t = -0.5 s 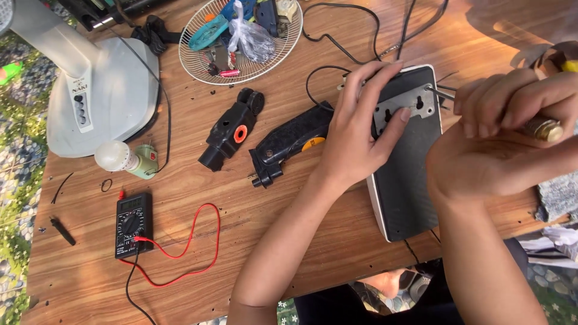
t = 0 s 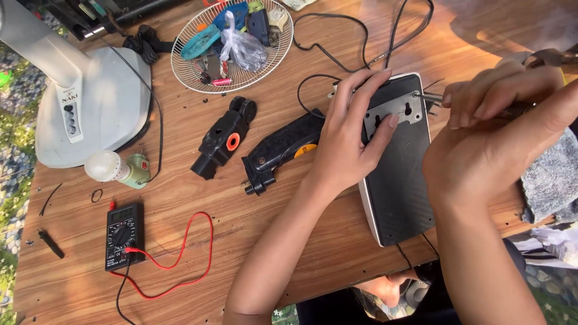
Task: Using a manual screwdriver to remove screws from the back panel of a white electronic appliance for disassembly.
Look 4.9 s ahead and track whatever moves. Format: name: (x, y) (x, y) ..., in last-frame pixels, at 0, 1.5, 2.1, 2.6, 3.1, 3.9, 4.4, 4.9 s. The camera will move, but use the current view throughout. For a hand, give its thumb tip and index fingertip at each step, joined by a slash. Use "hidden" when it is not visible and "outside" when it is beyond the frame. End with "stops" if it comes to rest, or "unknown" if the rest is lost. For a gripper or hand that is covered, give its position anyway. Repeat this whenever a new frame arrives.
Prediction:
clear-handled screwdriver: (488, 106) hidden hidden hidden (509, 80) (495, 82) (475, 88) (468, 81)
small silver screw: (415, 94) hidden hidden hidden (444, 84) (434, 83) stops
left hand: (394, 118)/(386, 75) (401, 108)/(390, 67) (401, 103)/(389, 67) (414, 107)/(405, 69) (419, 107)/(415, 67) (418, 110)/(430, 80) (419, 112)/(433, 94) (424, 110)/(434, 94)

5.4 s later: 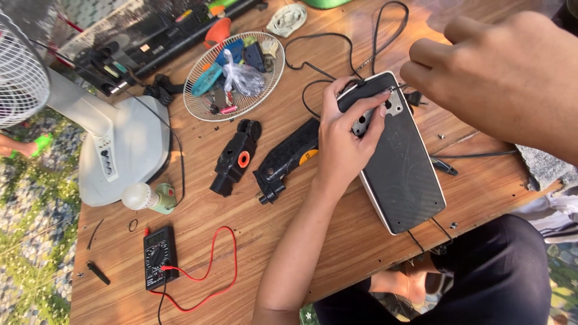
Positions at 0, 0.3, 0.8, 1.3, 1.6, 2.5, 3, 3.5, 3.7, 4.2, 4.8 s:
clear-handled screwdriver: (403, 86) (411, 85) (416, 85) (430, 78) (440, 82) (480, 77) (469, 83) (462, 83) (449, 83) (434, 89) (423, 96)
small silver screw: (392, 89) (392, 90) (394, 90) (392, 92) (394, 92) (399, 90) (400, 91) (400, 91) (398, 90) (399, 92) (402, 96)
left hand: (382, 114)/(385, 96) (380, 114)/(386, 98) (384, 114)/(386, 98) (383, 115)/(387, 101) (385, 115)/(390, 101) (381, 116)/(387, 102) (384, 115)/(391, 103) (384, 115)/(392, 103) (385, 115)/(393, 102) (387, 116)/(395, 103) (398, 111)/(396, 106)
right hand: (446, 61)/(436, 65) (456, 67)/(460, 65) (439, 68)/(449, 63) (443, 70)/(442, 54) (456, 73)/(455, 63) (495, 79)/(519, 57) (481, 94)/(480, 74) (465, 94)/(482, 75) (468, 95)/(476, 82) (468, 99)/(452, 83) (465, 106)/(457, 108)

